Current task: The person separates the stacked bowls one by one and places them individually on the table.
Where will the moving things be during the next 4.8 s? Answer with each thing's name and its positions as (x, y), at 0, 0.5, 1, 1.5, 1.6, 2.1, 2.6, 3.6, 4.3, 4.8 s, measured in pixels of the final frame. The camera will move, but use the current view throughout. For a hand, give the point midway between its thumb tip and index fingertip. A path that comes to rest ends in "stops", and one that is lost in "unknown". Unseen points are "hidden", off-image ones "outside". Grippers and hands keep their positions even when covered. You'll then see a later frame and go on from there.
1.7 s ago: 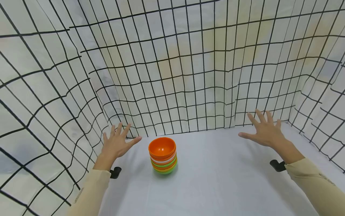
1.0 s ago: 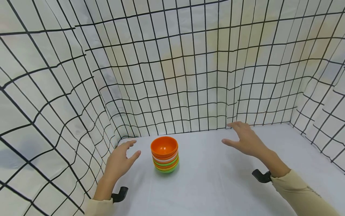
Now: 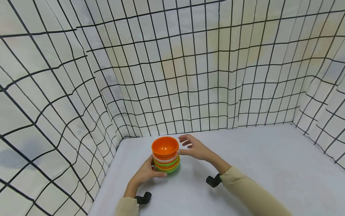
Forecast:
orange bowl: (165, 147) (165, 147) (165, 147) (165, 147) (165, 147) (164, 147) (164, 147) (164, 146) (164, 146) (166, 139)
right hand: (171, 144) (163, 144) (161, 144) (160, 144) (160, 145) (159, 145) (158, 142) (158, 143) (159, 145) (161, 138)

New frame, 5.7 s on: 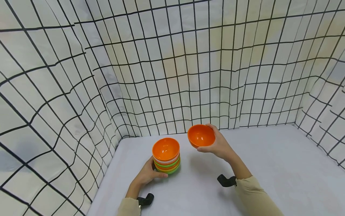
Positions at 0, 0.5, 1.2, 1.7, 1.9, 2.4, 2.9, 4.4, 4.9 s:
orange bowl: (201, 137) (213, 133) (228, 131) (241, 132) (245, 134) (248, 137) (250, 137) (249, 135) (249, 134)
right hand: (194, 135) (206, 132) (220, 130) (234, 130) (237, 132) (241, 136) stops

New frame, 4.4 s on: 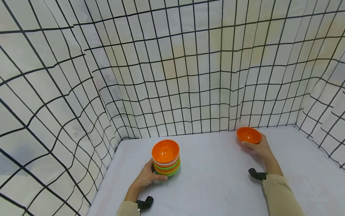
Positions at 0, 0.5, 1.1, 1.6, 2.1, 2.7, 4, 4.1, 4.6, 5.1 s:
right hand: (242, 136) (243, 136) (247, 135) (247, 128) (226, 124) (182, 146) (160, 150) stops

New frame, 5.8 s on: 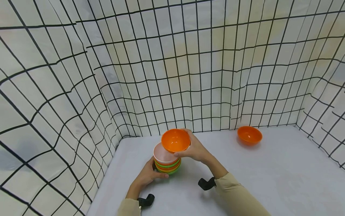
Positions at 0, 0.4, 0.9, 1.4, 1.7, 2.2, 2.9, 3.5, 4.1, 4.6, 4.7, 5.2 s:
orange bowl: (176, 141) (185, 137) (200, 135) (209, 133) (213, 132) (217, 134) (221, 138) stops
right hand: (170, 140) (180, 137) (193, 134) (203, 132) (207, 132) (211, 133) (216, 137) stops

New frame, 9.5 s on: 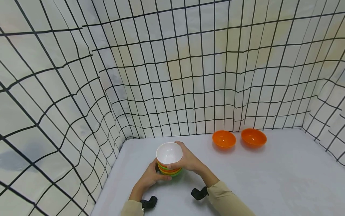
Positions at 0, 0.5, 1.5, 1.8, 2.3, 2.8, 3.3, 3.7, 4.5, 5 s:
white bowl: (169, 154) (170, 153) (180, 141) (184, 139) (188, 138) (191, 139) (193, 142) (194, 145) (195, 143) (195, 142)
right hand: (163, 153) (164, 152) (174, 141) (178, 139) (182, 138) (185, 139) (187, 142) stops

